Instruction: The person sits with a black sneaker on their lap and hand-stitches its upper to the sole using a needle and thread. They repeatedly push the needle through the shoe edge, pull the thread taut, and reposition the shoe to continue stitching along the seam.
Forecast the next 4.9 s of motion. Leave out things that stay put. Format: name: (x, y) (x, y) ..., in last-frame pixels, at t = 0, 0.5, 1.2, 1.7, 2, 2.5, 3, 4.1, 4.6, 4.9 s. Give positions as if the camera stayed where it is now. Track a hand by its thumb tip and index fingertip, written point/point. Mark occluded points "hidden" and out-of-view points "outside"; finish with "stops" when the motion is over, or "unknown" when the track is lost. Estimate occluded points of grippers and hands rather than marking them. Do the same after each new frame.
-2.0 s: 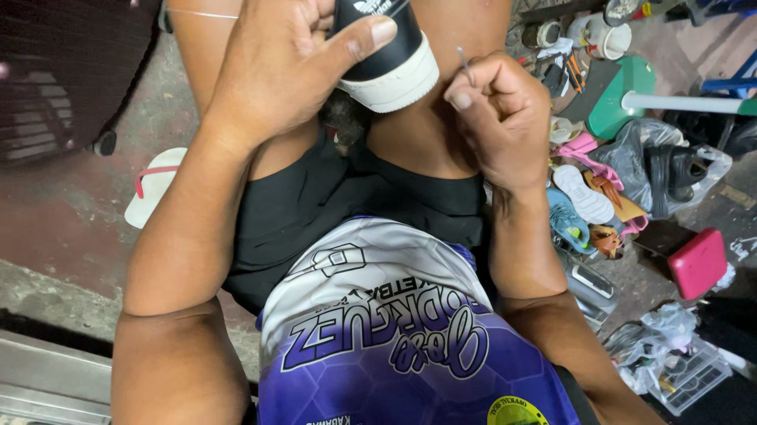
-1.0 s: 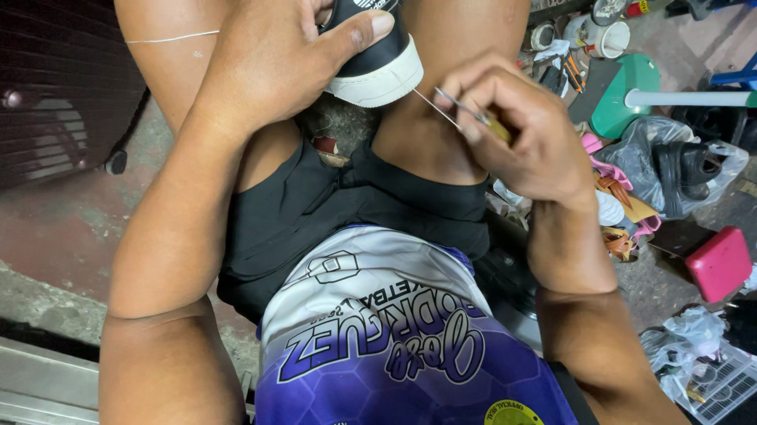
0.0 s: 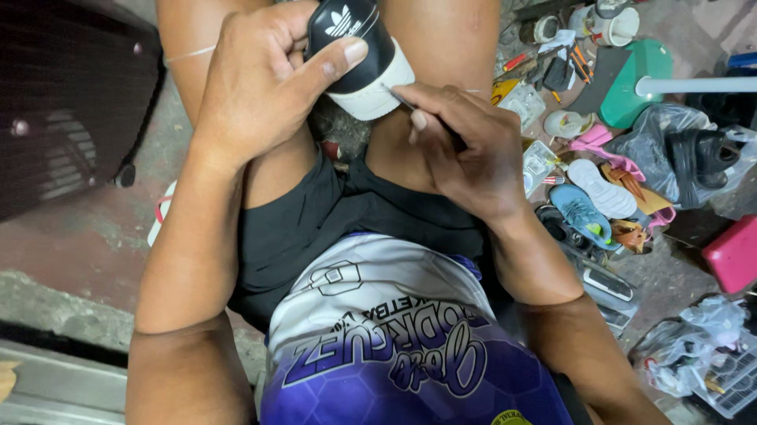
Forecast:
black sneaker with white sole: (355, 59) (358, 61) (356, 53) (368, 62) (371, 62) (375, 68) (365, 79) (366, 92) (362, 88) (353, 76)
stitching awl needle: (416, 110) (407, 104) (403, 97) (410, 103) (417, 105) (429, 110) (448, 118) (414, 125) (525, 129) (483, 146)
white thread: (473, 91) (473, 91) (473, 91) (473, 91) (473, 91) (307, 113) (321, 114) (215, 107) (460, 125) (438, 143)
left hand: (354, 48)/(351, 46) (359, 49)/(350, 47) (360, 57)/(357, 53) (385, 81)/(373, 84) (397, 81)/(370, 95) (298, 130)/(267, 100) (282, 112)/(296, 127) (332, 128)/(329, 124) (329, 101)/(331, 96) (393, 169)/(383, 146)
right hand: (422, 115)/(406, 91) (435, 120)/(405, 87) (432, 121)/(412, 95) (438, 130)/(421, 104) (419, 129)/(421, 102) (439, 115)/(453, 112) (442, 123)/(447, 121) (407, 152)/(431, 131) (501, 139)/(567, 141) (487, 157)/(532, 158)

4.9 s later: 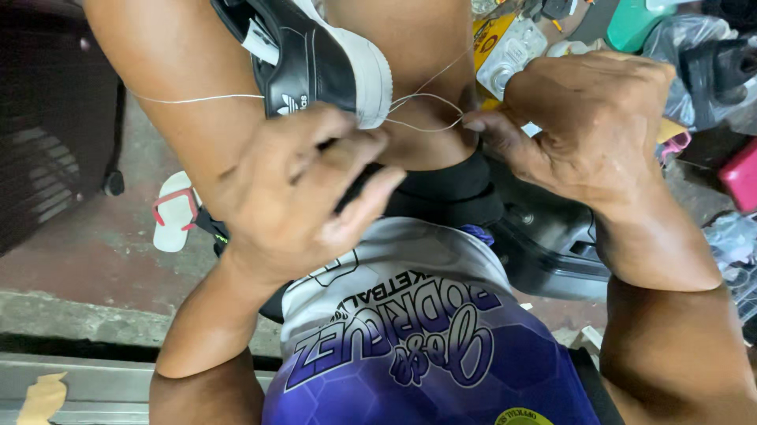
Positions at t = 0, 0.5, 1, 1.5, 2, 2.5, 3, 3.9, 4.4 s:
black sneaker with white sole: (317, 61) (317, 61) (317, 61) (298, 48) (316, 55) (315, 70) (319, 76) (345, 62) (340, 60)
stitching awl needle: (475, 112) (445, 134) (398, 145) (398, 138) (399, 131) (399, 125) (410, 107) (456, 90) hidden
white thread: (426, 112) (338, 108) (362, 163) (420, 47) (393, 138) (200, 123) (159, 126) (186, 114) (189, 107)
left hand: (377, 157)/(361, 136) (330, 130)/(335, 94) (394, 159)/(369, 69) (403, 173)/(322, 62) (318, 128)/(285, 62) (107, 121)/(110, 184) (279, 126)/(283, 94) (330, 92)/(322, 89) (342, 113)/(334, 95)
right hand: (481, 124)/(532, 119) (404, 173)/(427, 132) (383, 153)/(394, 142) (642, 5)/(633, 10) (423, 142)/(407, 99) (346, 137)/(365, 82) (356, 133)/(380, 67) (407, 140)/(442, 34) (415, 105)/(430, 105)

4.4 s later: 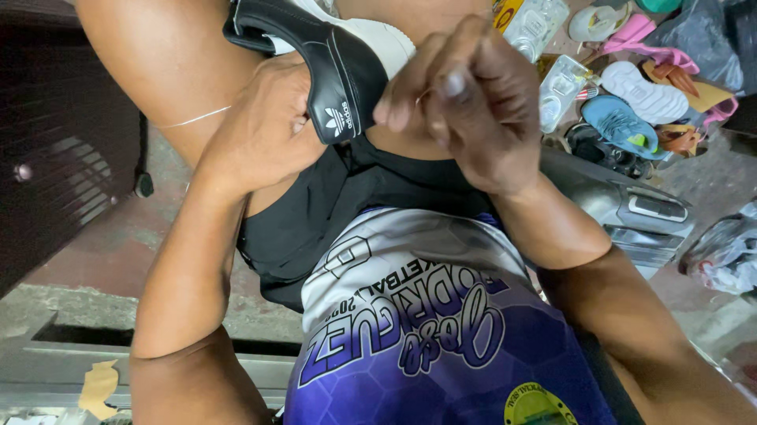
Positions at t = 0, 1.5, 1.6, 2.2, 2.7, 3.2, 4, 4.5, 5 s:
black sneaker with white sole: (334, 61) (323, 50) (321, 50) (325, 50) (326, 36) (317, 29) (317, 52) (320, 47) (319, 56)
stitching awl needle: hidden (397, 91) (396, 92) (396, 93) (400, 87) (417, 85) (442, 83) (401, 97) (405, 97)
white thread: (195, 118) (449, 26) (449, 26) (449, 26) (449, 26) (449, 26) (265, 154) (195, 140) (199, 139)
left hand: (341, 111)/(333, 94) (313, 94)/(323, 68) (311, 95)/(322, 67) (321, 96)/(329, 70) (341, 106)/(337, 108) (355, 93)/(304, 110) (236, 163)/(235, 174) (326, 97)/(335, 108) (332, 119)/(336, 117)
right hand: (408, 101)/(425, 99) (422, 102)/(404, 81) (423, 103)/(407, 82) (425, 105)/(407, 86) (445, 118)/(414, 81) (350, 125)/(386, 75) (423, 86)/(432, 79) (413, 110)/(413, 95) (429, 115)/(407, 92)

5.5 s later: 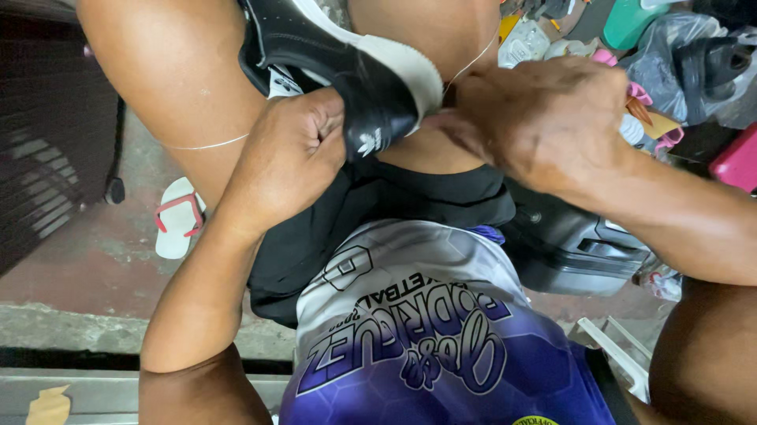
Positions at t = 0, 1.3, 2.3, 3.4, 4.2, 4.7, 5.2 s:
black sneaker with white sole: (349, 68) (362, 75) (351, 55) (323, 65) (327, 78) (336, 85) (348, 79)
stitching awl needle: (423, 122) (487, 94) (478, 159) hidden (413, 156) (418, 132) (453, 120)
white thread: (211, 145) (459, 100) (443, 101) (410, 46) (281, 146) (217, 148) (437, 53)
left hand: (351, 129)/(346, 127) (344, 135)/(341, 127) (385, 140)/(383, 118) (416, 165)/(372, 59) (275, 151)/(233, 208) (93, 143)/(79, 154) (332, 116)/(316, 115)
right hand: (440, 123)/(475, 106) (460, 117)/(523, 95) (430, 189)/(444, 117) (599, 57)/(610, 29) (354, 165)/(371, 101) (370, 157)/(386, 96) (465, 132)/(464, 47)

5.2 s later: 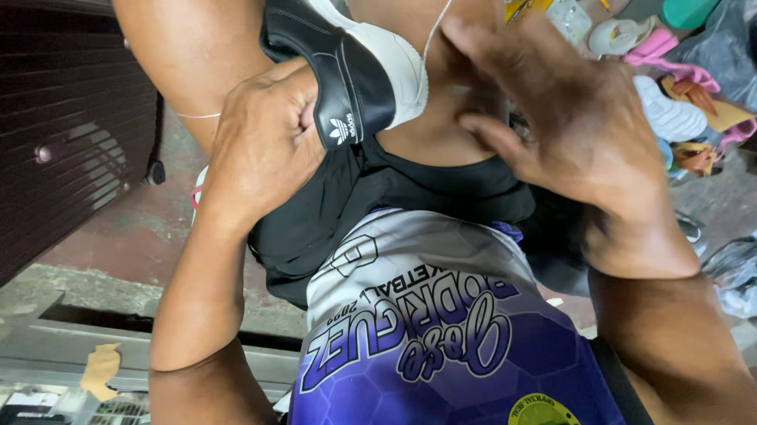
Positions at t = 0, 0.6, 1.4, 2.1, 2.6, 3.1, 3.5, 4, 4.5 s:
black sneaker with white sole: (349, 65) (347, 67) (313, 45) (334, 65) (334, 69) (333, 70) (336, 64) (344, 62) (334, 72)
stitching awl needle: (452, 106) (504, 87) hidden hidden (400, 112) (397, 112) (394, 108) hidden hidden
white thread: (433, 35) (445, 97) (206, 113) (453, 86) (460, 79) stops
left hand: (330, 102)/(313, 101) (342, 100)/(326, 109) (348, 106)/(339, 105) (340, 103)/(345, 101) (340, 107)/(345, 96) (342, 111)/(344, 106) (351, 110)/(349, 100) (370, 98)/(355, 106) (308, 128)/(297, 126)
right hand: (464, 119)/(453, 27) (461, 96)/(476, 103) (333, 30)/(378, 59) outside (423, 122)/(407, 104) (429, 128)/(400, 102) (437, 134)/(407, 100) (385, 139)/(419, 131) (392, 142)/(421, 118)

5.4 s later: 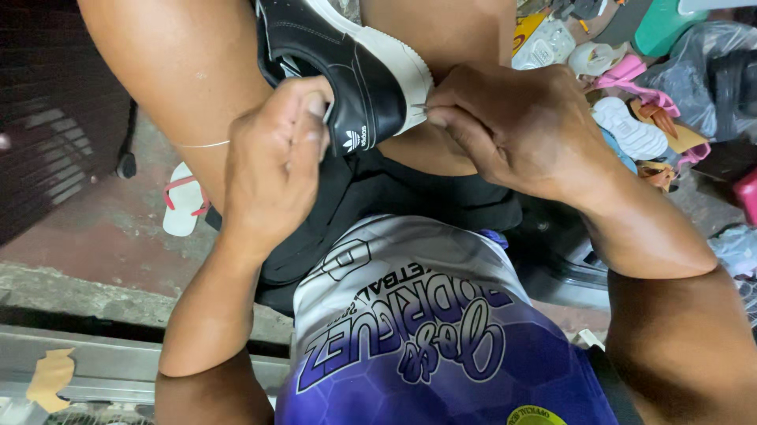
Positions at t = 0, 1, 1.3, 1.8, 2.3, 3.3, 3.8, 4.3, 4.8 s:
black sneaker with white sole: (349, 68) (356, 69) (359, 72) (344, 47) (344, 47) (331, 46) (350, 57) (339, 68) (338, 71)
stitching awl needle: (426, 107) (425, 110) (515, 95) (476, 131) (436, 168) (454, 138) (463, 122) (415, 123) (413, 110)
white thread: (203, 145) (215, 133) (463, 99) (435, 118) (424, 111) (444, 48) (286, 111) (228, 139) (187, 96)
left hand: (313, 107)/(314, 122) (360, 114)/(352, 127) (348, 105)/(358, 106) (416, 151)/(406, 125) (399, 117)/(403, 101) (422, 153)/(374, 34) (288, 123)/(276, 98) (138, 136)/(139, 213) (259, 128)/(256, 109)
right hand: (433, 115)/(446, 112) (421, 130)/(452, 112) (494, 121)/(577, 103) (470, 139)/(530, 118) (427, 186)/(456, 121) unknown

